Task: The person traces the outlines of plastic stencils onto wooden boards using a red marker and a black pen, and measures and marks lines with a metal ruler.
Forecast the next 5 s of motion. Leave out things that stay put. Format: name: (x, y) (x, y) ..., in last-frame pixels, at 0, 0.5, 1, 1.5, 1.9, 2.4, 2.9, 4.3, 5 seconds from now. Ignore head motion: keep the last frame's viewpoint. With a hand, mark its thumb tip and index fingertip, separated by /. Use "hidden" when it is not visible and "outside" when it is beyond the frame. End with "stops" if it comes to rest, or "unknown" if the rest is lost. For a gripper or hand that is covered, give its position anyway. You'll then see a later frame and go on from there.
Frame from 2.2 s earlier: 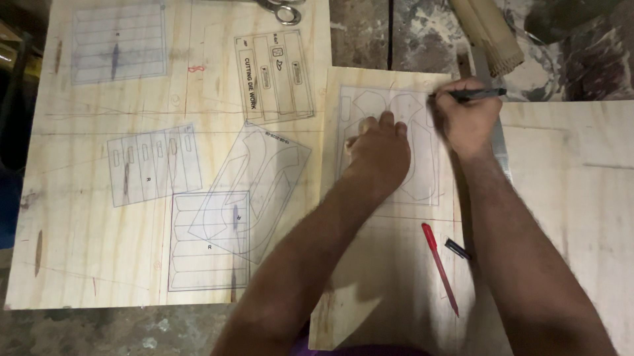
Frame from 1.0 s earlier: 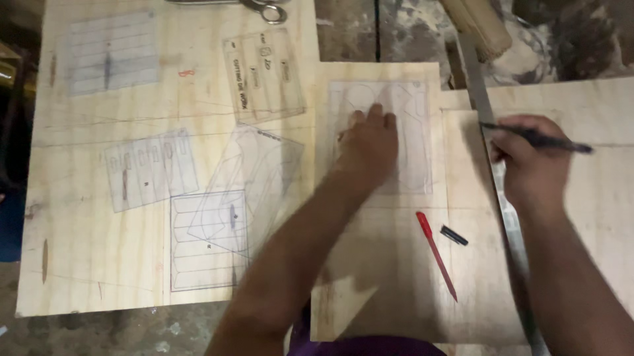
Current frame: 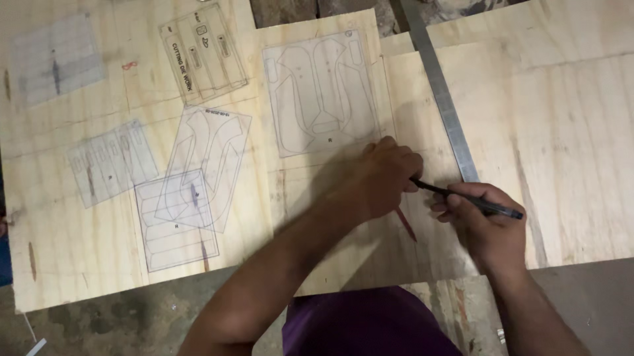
black pen: (475, 202) (477, 195) (418, 192) (272, 189) (278, 168) (282, 163) stops
black pen cap: (417, 182) (424, 193) hidden hidden hidden hidden hidden hidden hidden
red pen: (405, 222) (405, 222) (405, 222) (360, 187) (276, 172) (225, 169) stops
wide clear stencil with curved shapes: (321, 94) (321, 94) (321, 94) (321, 94) (321, 94) (292, 84) (266, 68) (70, 82) (103, 90)
left hand: (409, 187)/(411, 183) (432, 209)/(438, 200) (384, 228)/(387, 211) (270, 232)/(264, 230) (268, 206)/(252, 202) (257, 133)/(239, 126) (210, 96)/(201, 86) (25, 116)/(3, 116) (182, 196)/(169, 180)
right hand: (455, 198)/(450, 188) (455, 198)/(452, 195) (414, 213)/(432, 213) (360, 221)/(364, 222) (280, 196)/(276, 184) (304, 122)/(311, 97) (281, 117)/(293, 99) (341, 111)/(348, 105) unknown

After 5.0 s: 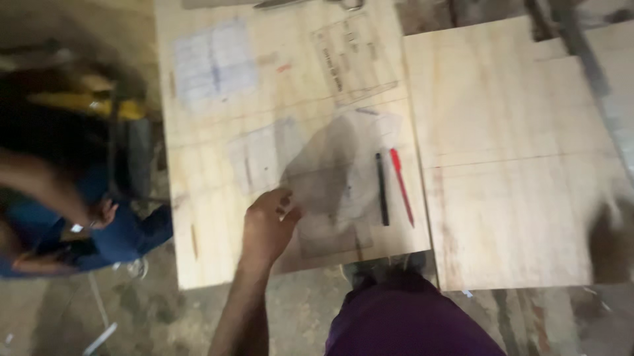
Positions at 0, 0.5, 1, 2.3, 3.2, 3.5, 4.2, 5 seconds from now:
narrow clear stencil with curved shapes: (357, 163) (357, 163) (344, 169) (470, 190) (539, 193) (584, 171) (623, 156) (625, 159)
clear stencil with parallel strips: (329, 213) (308, 222) (273, 237) (297, 233) stops
left hand: (301, 211)/(290, 190) (305, 239)/(280, 196) (267, 255)/(243, 219) (428, 197)/(422, 180) (527, 199)/(509, 185) (565, 182)/(537, 163) (601, 187)/(554, 157) (596, 190)/(556, 157)

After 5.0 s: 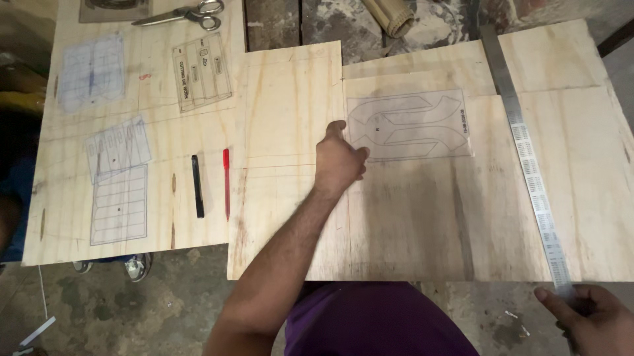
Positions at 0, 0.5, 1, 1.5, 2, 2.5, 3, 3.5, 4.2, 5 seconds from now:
narrow clear stencil with curved shapes: (408, 126) (410, 172) (408, 203) (416, 212) (415, 213) (412, 215) (406, 210) (409, 183) (526, 190) (509, 194)
long metal ruler: (532, 178) (531, 200) (530, 184) (530, 184) (530, 184) (530, 184) (530, 184) (530, 184) outside (617, 210)
left hand: (363, 150)/(341, 125) (362, 200)/(337, 166) (364, 231)/(337, 185) (345, 223)/(336, 195) (354, 236)/(352, 202) (354, 236)/(352, 204) (354, 232)/(351, 201) (358, 188)/(365, 171) (494, 166)/(523, 159) (473, 172)/(505, 156)
right hand: (538, 295)/(561, 306) (534, 307)/(569, 314) (469, 246)/(485, 223) (458, 238)/(465, 212) (455, 239)/(465, 211) (453, 239)/(461, 216) (477, 237)/(491, 219) (520, 278)/(566, 278) outside outside

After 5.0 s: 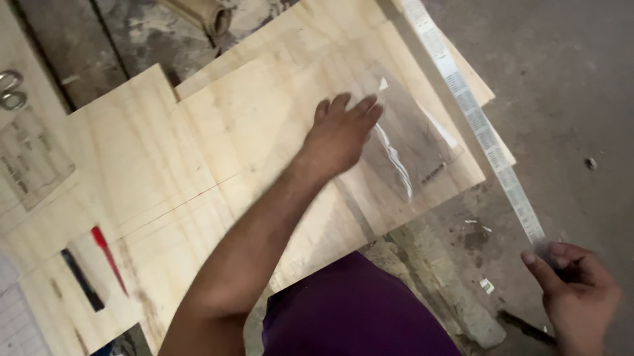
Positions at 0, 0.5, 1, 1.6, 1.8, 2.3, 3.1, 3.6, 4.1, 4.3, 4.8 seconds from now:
narrow clear stencil with curved shapes: (401, 138) (293, 188) (309, 196) (309, 196) (309, 196) (309, 196) (343, 213) (373, 227) (358, 220) (352, 217) (337, 210)
long metal ruler: (475, 124) (393, 152) (350, 211) stops
notched plywood board: (292, 163) (292, 163) (292, 163) (296, 180) (294, 179) (278, 185) stops
left hand: (357, 136)/(377, 107) (304, 225)/(271, 201) (260, 276)/(227, 222) (219, 325)/(214, 258) (217, 321)/(214, 255) (280, 274)/(253, 227) (287, 266)/(273, 230) (278, 257)/(276, 237) (365, 214)/(350, 187) (440, 315)/(446, 284) (241, 299)/(240, 279)
right hand: (530, 256)/(547, 256) (470, 229)/(489, 226) (396, 251)/(394, 207) (403, 232)/(368, 207) (399, 233)/(367, 208) (399, 261)/(392, 226) (389, 225)/(381, 197) (432, 280)/(411, 254) (398, 262)/(371, 245) (388, 257)/(359, 247) (408, 223)/(375, 225)

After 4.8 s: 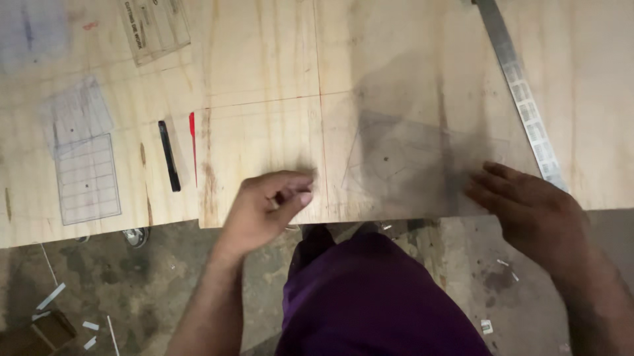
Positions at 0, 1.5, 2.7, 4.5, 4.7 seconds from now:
clear stencil with parallel strips: (87, 179) (87, 179) (87, 179) (32, 247) outside
long metal ruler: (532, 124) (532, 124) (472, 114) (461, 66) (461, 66)
left hand: (317, 203)/(321, 186) (357, 194)/(353, 166) (354, 196)/(345, 160) (123, 239)/(125, 231) (183, 243)/(196, 227)
right hand: (501, 201)/(467, 190) (550, 216)/(595, 214) (553, 149)/(570, 140) unknown

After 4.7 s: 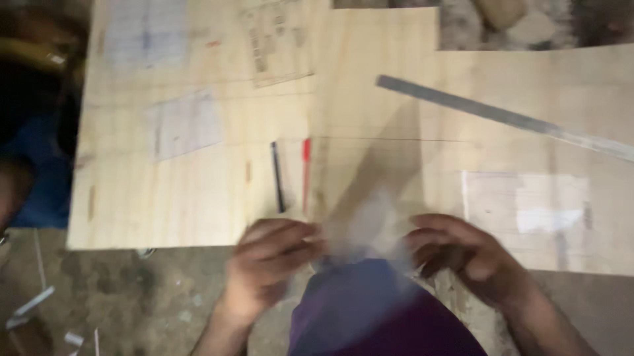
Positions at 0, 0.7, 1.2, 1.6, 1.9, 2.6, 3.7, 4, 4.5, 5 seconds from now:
clear stencil with parallel strips: (365, 247) (573, 174) (518, 135) (501, 122) (504, 115) (524, 103) (521, 98) (521, 97) (527, 97) (526, 95)
long metal ruler: (550, 129) (550, 129) (577, 135) (576, 152) (593, 144) (609, 121) (595, 113) (599, 110) (611, 113) (607, 112)
left hand: (284, 268)/(306, 252) (463, 157)/(456, 148) (450, 150)/(444, 139) (442, 132)/(432, 123) (446, 127)/(436, 116) (468, 110)/(442, 84) (471, 111)/(458, 84) (472, 110)/(457, 84) (476, 109)/(461, 84) (477, 108)/(461, 82)
right hand: (471, 259)/(424, 225) (588, 175)/(585, 167) (582, 131)/(597, 118) outside outside outside outside outside outside outside

